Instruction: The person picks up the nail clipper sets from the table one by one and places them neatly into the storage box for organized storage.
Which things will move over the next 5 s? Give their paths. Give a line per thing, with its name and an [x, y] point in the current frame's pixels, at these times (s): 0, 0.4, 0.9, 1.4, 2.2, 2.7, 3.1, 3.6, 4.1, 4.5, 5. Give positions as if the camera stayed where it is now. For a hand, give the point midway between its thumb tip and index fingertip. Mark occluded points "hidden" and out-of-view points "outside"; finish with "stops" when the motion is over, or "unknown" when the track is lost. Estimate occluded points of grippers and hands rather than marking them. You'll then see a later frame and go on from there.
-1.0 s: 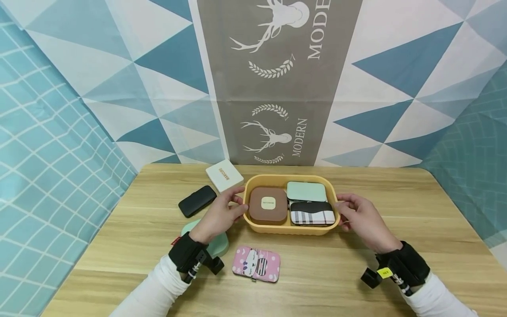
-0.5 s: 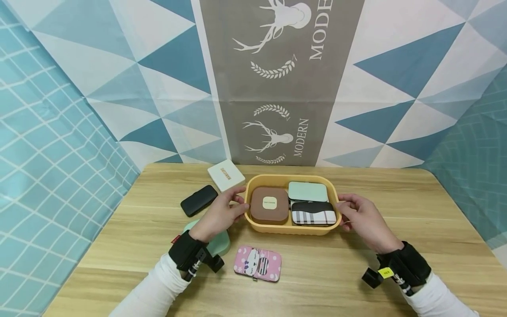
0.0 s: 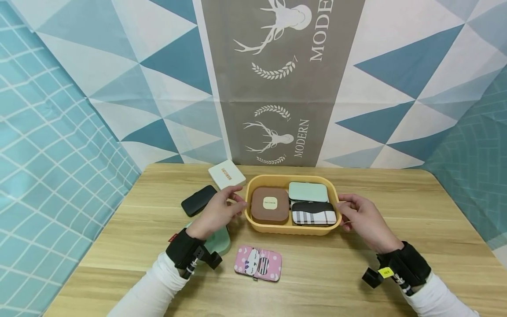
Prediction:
left hand: [240, 196] [231, 188] [220, 174] [216, 168] [222, 172] stops

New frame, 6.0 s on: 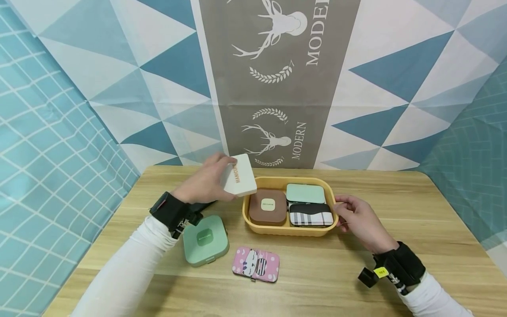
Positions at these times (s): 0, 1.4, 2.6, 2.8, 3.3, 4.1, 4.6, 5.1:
white manicure case with orange lettering: [238, 174] [263, 188] [269, 196] [269, 198] stops
left hand: [231, 180] [256, 193] [263, 201] [264, 202] [265, 204] stops

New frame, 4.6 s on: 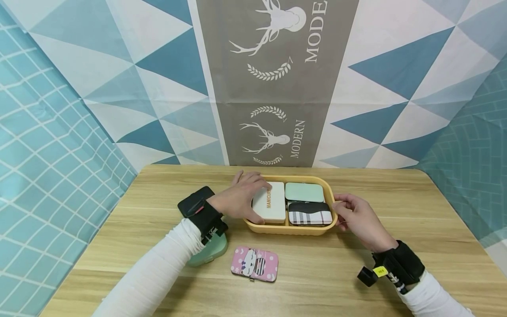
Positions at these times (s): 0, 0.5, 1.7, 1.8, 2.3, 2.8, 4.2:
left hand: [263, 206] [263, 206] [258, 198] [257, 197] [245, 200] [232, 206] [205, 238]

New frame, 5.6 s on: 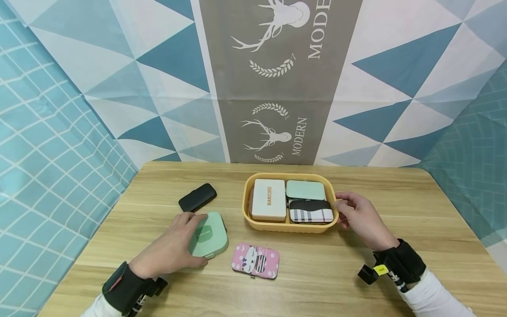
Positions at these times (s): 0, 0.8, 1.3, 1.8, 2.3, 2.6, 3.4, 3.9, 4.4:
square mint green manicure case: [206, 235] [206, 235] [205, 232] [205, 227] [206, 218] [208, 213] [219, 199] [230, 193] [244, 189]
left hand: [203, 240] [201, 239] [200, 237] [198, 231] [199, 223] [201, 218] [213, 204] [224, 196] [237, 191]

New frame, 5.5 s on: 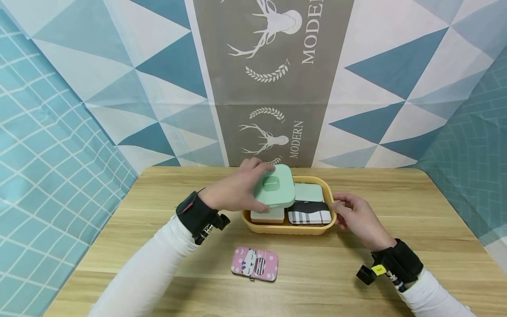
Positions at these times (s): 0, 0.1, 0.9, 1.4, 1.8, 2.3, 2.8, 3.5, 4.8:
square mint green manicure case: [273, 187] [275, 187] [291, 186] [299, 188] [305, 190] [311, 194] stops
left hand: [268, 189] [270, 190] [286, 189] [294, 189] [300, 191] [306, 195] [307, 198] stops

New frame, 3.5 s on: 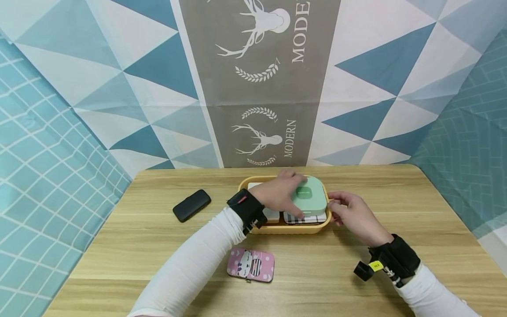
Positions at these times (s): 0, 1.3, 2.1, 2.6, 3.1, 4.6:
left hand: [302, 198] [301, 199] [295, 192] [285, 188] [267, 183] [206, 185]

